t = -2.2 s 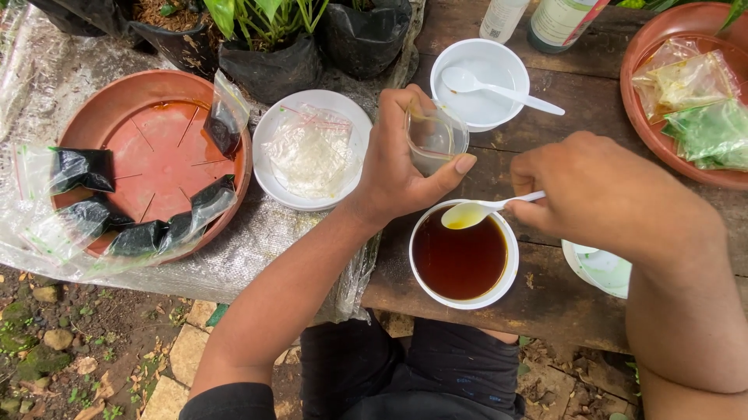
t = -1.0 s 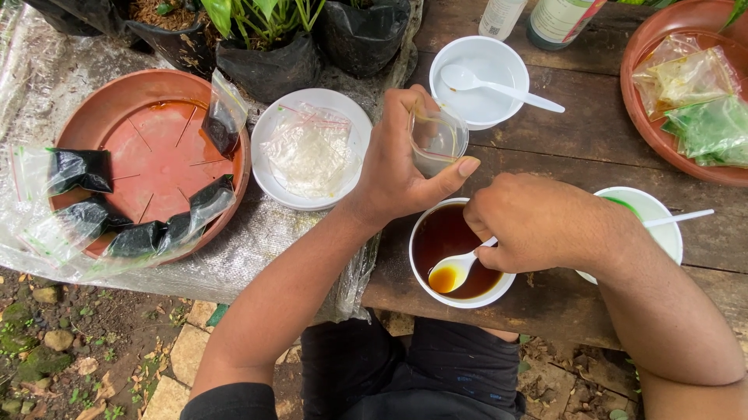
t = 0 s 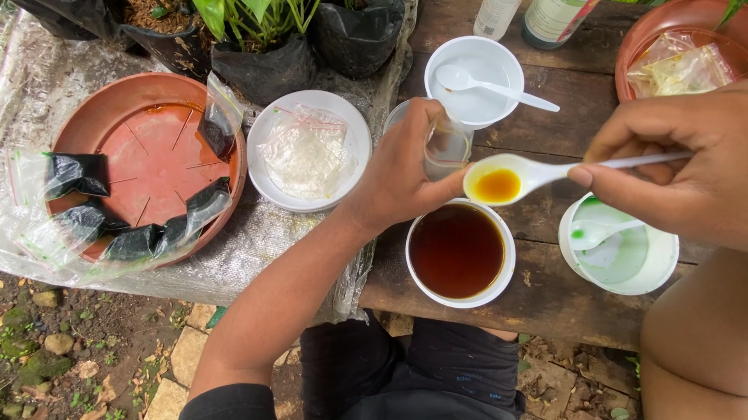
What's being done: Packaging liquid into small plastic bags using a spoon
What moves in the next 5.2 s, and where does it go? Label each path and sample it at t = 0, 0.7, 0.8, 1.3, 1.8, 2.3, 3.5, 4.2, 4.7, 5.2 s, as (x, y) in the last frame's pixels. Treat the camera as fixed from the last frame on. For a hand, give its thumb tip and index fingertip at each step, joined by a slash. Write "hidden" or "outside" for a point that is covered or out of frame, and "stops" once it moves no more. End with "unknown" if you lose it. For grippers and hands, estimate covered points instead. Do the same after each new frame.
white plastic spoon: (554, 171) (519, 134) (518, 136) (534, 136) (501, 213) (469, 223) (527, 217) (560, 156) (546, 144) (535, 158)
small clear zip bag: (448, 149) (449, 164) (448, 161) (432, 153) (403, 126) (404, 127) (431, 137) (457, 178) (463, 183) (457, 176)
left hand: (480, 175)/(442, 135) (479, 185)/(446, 139) (478, 185)/(445, 137) (471, 170)/(435, 124) (440, 136)/(396, 107) (441, 140)/(398, 110) (459, 160)/(422, 122) (493, 206)/(463, 161) (490, 208)/(467, 148) (486, 205)/(459, 150)
right hand: (567, 175)/(588, 175) (527, 134)/(555, 143) (526, 137)/(557, 146) (543, 137)/(574, 149) (523, 209)/(566, 208) (490, 219)/(520, 218) (541, 214)/(582, 215) (570, 153)/(597, 161) (559, 145)/(588, 150) (555, 159)/(585, 161)

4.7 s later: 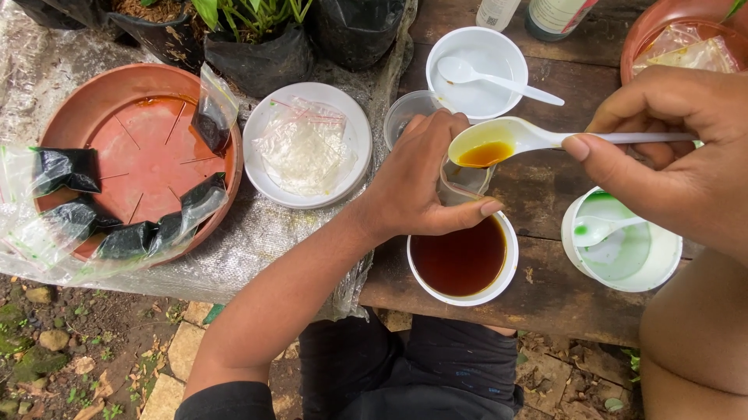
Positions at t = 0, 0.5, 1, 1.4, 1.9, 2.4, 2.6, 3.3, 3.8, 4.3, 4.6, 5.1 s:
white plastic spoon: (553, 140) (541, 155) (563, 159) (499, 203) (472, 224) (465, 254) (466, 258) (544, 214) (557, 147) (525, 142) (522, 151) (560, 139)
small clear zip bag: (466, 180) (460, 173) (427, 133) (425, 130) (429, 133) (430, 133) (431, 133) (442, 143) (455, 171) (459, 169) (455, 168) (438, 143)
left hand: (494, 207)/(470, 144) (490, 204)/(462, 146) (461, 157)/(420, 112) (460, 154)/(416, 110) (463, 157)/(417, 116) (465, 158)/(420, 115) (466, 158)/(419, 117) (476, 169)/(435, 126) (492, 197)/(464, 144) (489, 195)/(458, 147) (486, 192)/(459, 140) (474, 166)/(437, 120)
right hand: (566, 141)/(596, 147) (562, 156)/(593, 158) (573, 163)/(600, 169) (517, 198)/(562, 204) (490, 218)/(515, 216) (481, 245)/(506, 234) (483, 248)/(504, 237) (557, 211)/(604, 213) (563, 146)/(598, 162) (533, 144)/(574, 155) (535, 154)/(585, 163) (569, 140)/(616, 157)

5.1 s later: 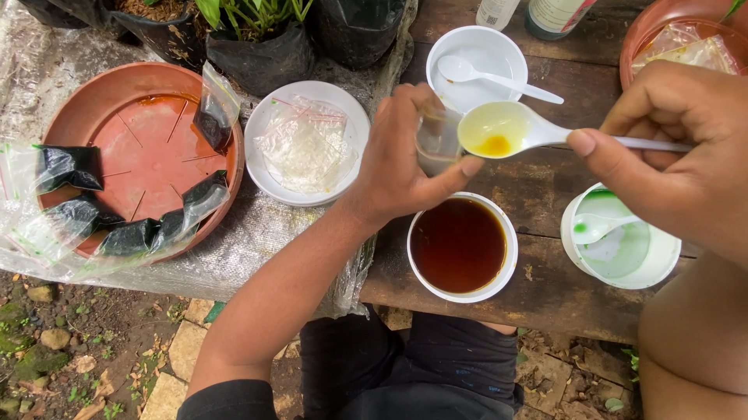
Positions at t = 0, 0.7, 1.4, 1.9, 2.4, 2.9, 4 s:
white plastic spoon: (559, 136) (488, 197) (471, 239) (466, 256) (469, 258) (470, 257) (542, 139)
small clear zip bag: (438, 140) (425, 125) (426, 127) (429, 127) (430, 128) (431, 129) (460, 168)
left hand: (474, 163)/(437, 118) (462, 143)/(420, 107) (464, 147)/(419, 109) (463, 146)/(421, 109) (466, 148)/(422, 109) (465, 148)/(423, 112) (493, 193)/(467, 135)
right hand: (568, 138)/(614, 154) (501, 198)/(551, 195) (486, 230)/(518, 220) (482, 247)/(508, 234) (486, 247)/(511, 235) (487, 245)/(514, 234) (552, 139)/(592, 156)

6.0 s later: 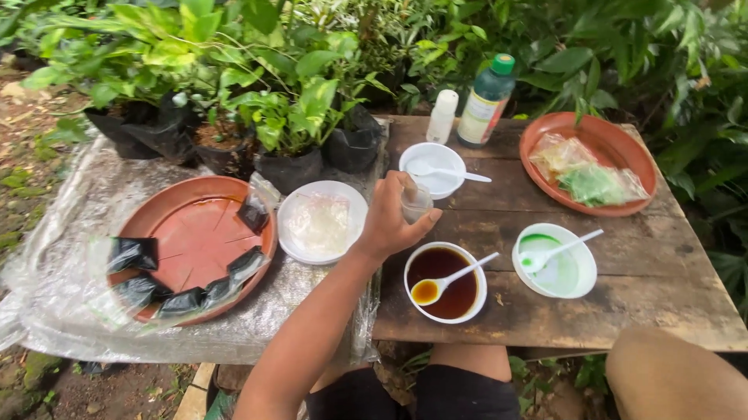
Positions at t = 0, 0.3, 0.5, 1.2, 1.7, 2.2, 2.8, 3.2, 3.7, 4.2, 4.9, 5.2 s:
white plastic spoon: (450, 279) (450, 279) (450, 279) (452, 279) (454, 275) (458, 276) (486, 254) (502, 237) (490, 222) (486, 224) (491, 226) (504, 218)
small clear zip bag: (416, 202) (415, 203) (416, 204) (423, 209) (427, 209) (428, 209) (433, 215) (442, 222) (446, 236) (445, 229) (439, 226) (414, 197)
left hand: (439, 211)/(410, 194) (431, 209)/(403, 188) (437, 214)/(408, 193) (445, 223)/(420, 197) (449, 223)/(424, 199) (449, 223)/(423, 200) (456, 229)/(429, 204) (464, 241)/(435, 214) (469, 246)/(446, 215) (465, 243)/(439, 215) (461, 240)/(434, 210) (437, 204)/(409, 188)

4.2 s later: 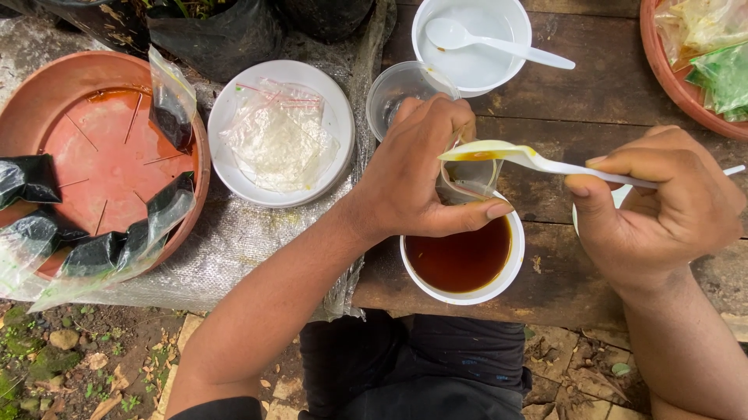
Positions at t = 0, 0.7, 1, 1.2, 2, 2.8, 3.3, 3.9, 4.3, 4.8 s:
white plastic spoon: (549, 166) (556, 167) (582, 148) (542, 189) (493, 207) (494, 206) (493, 206) (516, 210) (560, 211) (560, 162)
small clear zip bag: (470, 177) (461, 169) (418, 115) (405, 110) (427, 127) (443, 145) (444, 148) (447, 145) (463, 158) (472, 189)
left hand: (503, 210)/(463, 148) (496, 201)/(455, 135) (462, 136)/(409, 94) (454, 126)/(397, 93) (473, 154)/(418, 106) (482, 175)/(437, 125) (482, 176)/(439, 123) (484, 175)/(445, 124) (500, 190)/(458, 135) (511, 215)/(486, 141)
right hand: (569, 180)/(598, 161) (588, 173)/(614, 160) (624, 138)/(632, 149) (560, 167)/(579, 178) (511, 199)/(534, 199) (507, 202)/(530, 198) (507, 201)/(529, 198) (531, 195)/(561, 202) (581, 189)/(601, 192) (588, 165)/(602, 161)

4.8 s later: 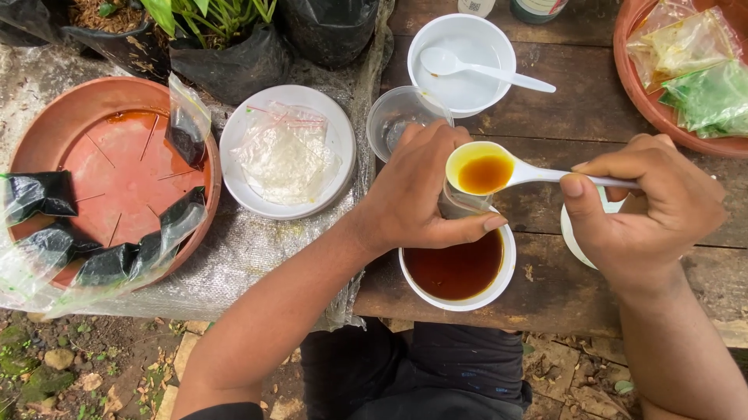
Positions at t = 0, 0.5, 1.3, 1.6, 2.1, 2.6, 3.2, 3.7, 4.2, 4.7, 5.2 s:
white plastic spoon: (541, 174) (530, 174) (521, 185) (591, 169) (497, 230) (491, 231) (489, 224) (487, 221) (495, 229) (535, 226) (554, 180)
small clear zip bag: (464, 199) (465, 191) (460, 190) (429, 144) (416, 132) (421, 137) (424, 140) (425, 142) (433, 150) (461, 179) (468, 200)
left hand: (500, 223)/(475, 157) (496, 222)/(464, 167) (492, 220)/(458, 161) (467, 170)/(432, 131) (454, 154)/(412, 120) (458, 161)/(414, 123) (459, 166)/(417, 125) (462, 167)/(419, 127) (468, 172)/(426, 135) (494, 207)/(455, 159) (501, 223)/(473, 167)
right hand: (566, 177)/(581, 174) (553, 190)/(572, 175) (549, 195)/(577, 185) (619, 165)/(618, 177) (509, 220)/(533, 224) (502, 222)/(527, 226) (501, 218)/(524, 217) (499, 216)/(521, 218) (510, 221)/(530, 222) (558, 209)/(570, 207) (580, 176)/(591, 173)

